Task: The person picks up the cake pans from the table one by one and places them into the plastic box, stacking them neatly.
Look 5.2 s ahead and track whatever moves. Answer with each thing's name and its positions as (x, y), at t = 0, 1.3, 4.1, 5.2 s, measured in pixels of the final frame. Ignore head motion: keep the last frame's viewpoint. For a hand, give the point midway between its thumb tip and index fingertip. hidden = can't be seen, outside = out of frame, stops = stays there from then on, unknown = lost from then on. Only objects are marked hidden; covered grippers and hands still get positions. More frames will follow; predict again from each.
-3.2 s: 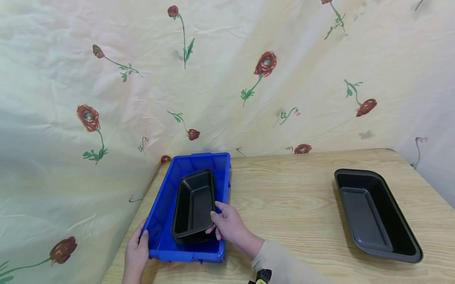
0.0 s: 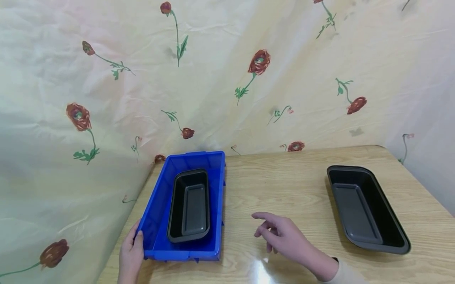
black rectangular cake pan: (366, 208) (366, 208) (365, 208) (354, 204)
right hand: (261, 222) (339, 219) (407, 227) (398, 221)

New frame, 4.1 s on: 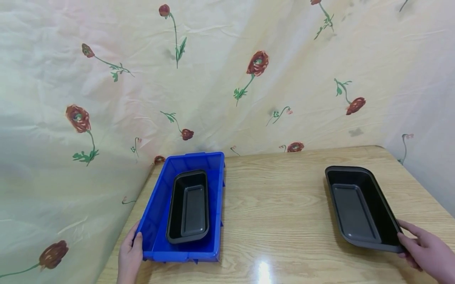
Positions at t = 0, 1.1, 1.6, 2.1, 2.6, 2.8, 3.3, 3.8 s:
black rectangular cake pan: (364, 208) (353, 204) (345, 202) (334, 198) (325, 197) (321, 196) (312, 193) (302, 192)
right hand: (407, 228) (397, 221) (379, 216) (373, 217) (364, 214) (361, 212) (351, 208) (341, 206)

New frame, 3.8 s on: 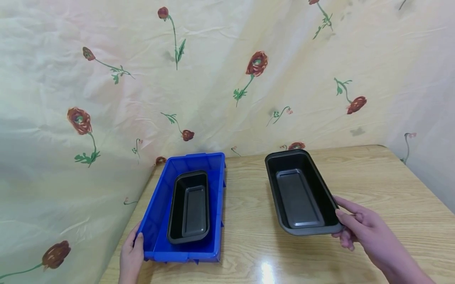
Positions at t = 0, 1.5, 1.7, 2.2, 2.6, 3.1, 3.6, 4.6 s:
black rectangular cake pan: (301, 192) (268, 189) (264, 189) (254, 190) (245, 191) (232, 193) (220, 195) (200, 202)
right hand: (341, 206) (304, 199) (299, 197) (290, 198) (278, 197) (263, 198) (252, 198) (228, 203)

